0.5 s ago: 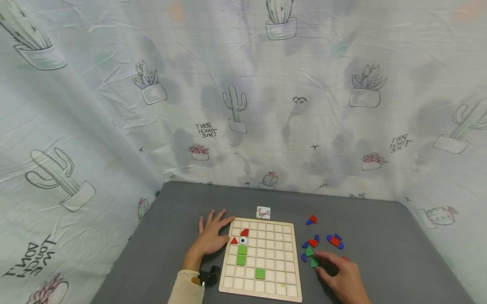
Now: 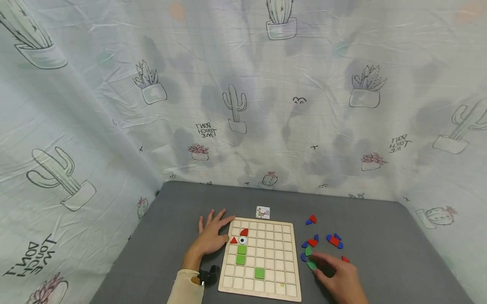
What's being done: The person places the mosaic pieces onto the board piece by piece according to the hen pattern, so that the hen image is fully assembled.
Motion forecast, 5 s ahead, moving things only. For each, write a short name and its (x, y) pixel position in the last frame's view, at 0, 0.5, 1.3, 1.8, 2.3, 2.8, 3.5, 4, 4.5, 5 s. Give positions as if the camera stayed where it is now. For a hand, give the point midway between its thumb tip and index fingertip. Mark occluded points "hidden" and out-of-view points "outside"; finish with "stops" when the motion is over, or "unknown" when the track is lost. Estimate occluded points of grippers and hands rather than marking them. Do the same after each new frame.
light green square tile: (259, 274) (259, 274) (259, 274) (259, 274) (259, 274) (259, 274) (259, 273) (250, 272) stops
green quarter-circle tile: (312, 265) (305, 264) (245, 269) (240, 270) stops
right hand: (310, 267) (302, 266) (240, 271) (232, 274) (233, 273) (255, 275) (257, 275) (247, 274) (249, 273) (296, 261)

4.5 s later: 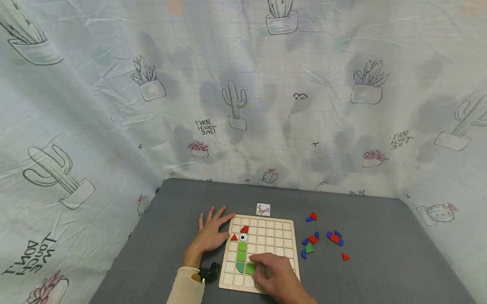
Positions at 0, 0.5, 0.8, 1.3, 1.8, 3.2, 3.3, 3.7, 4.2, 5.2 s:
green quarter-circle tile: (309, 248) (309, 248) (309, 248) (309, 249) (317, 272) (265, 272) (263, 271) stops
right hand: (250, 270) (296, 258) (311, 254) (306, 251) (316, 274) (257, 274) (255, 275) (255, 271) (255, 269) (311, 265)

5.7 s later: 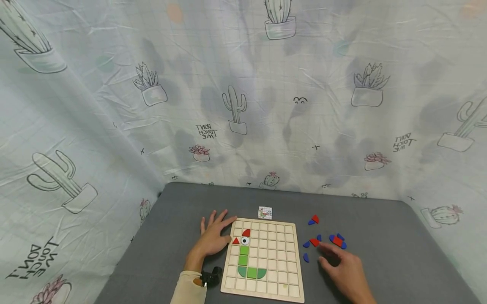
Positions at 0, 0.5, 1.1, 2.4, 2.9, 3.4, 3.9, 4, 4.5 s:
red quarter-circle tile: (314, 242) (313, 241) (313, 246) (315, 264) (276, 261) (254, 261) stops
right hand: (317, 253) (315, 242) (313, 244) (313, 266) (274, 263) (250, 264) (248, 261) (248, 261) (262, 260)

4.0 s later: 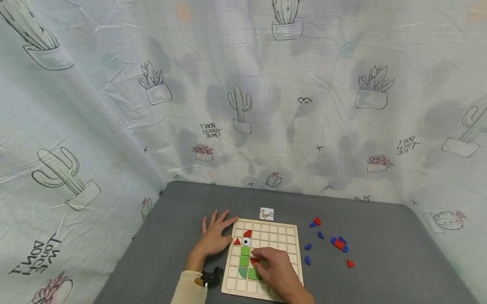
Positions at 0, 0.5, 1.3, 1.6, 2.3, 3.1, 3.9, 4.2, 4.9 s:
red square tile: (339, 245) (339, 245) (339, 245) (339, 245) (337, 244) (325, 253) (272, 263) (265, 263) (264, 263)
right hand: (250, 262) (264, 261) (348, 263) (350, 256) (339, 246) (324, 255) (271, 264) (263, 264) (263, 261)

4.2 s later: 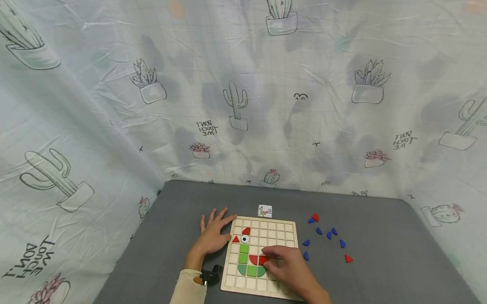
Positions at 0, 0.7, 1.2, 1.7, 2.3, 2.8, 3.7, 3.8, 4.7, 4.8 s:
red quarter-circle tile: (315, 217) (315, 217) hidden hidden (318, 222) (310, 228) (273, 262) stops
right hand: (262, 262) (262, 258) (295, 219) (308, 211) (316, 221) (308, 229) (267, 264) (266, 263) (298, 254) (301, 257)

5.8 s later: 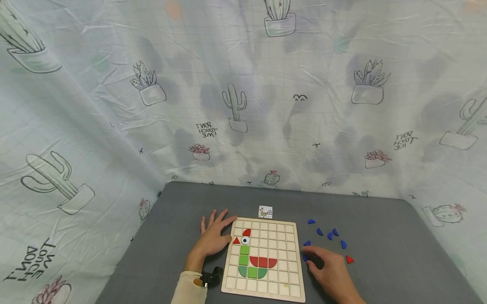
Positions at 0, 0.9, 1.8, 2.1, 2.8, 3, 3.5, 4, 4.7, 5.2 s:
blue semicircle tile: (305, 258) (277, 253) (273, 255) stops
red triangle tile: (349, 259) (349, 259) (349, 259) (349, 259) (349, 259) (348, 260) (346, 259) (330, 262) (261, 280) (251, 283)
right hand: (302, 259) (272, 257) (276, 255) (303, 257) (355, 264) (348, 261) (343, 260) (325, 264) (258, 282) (244, 290)

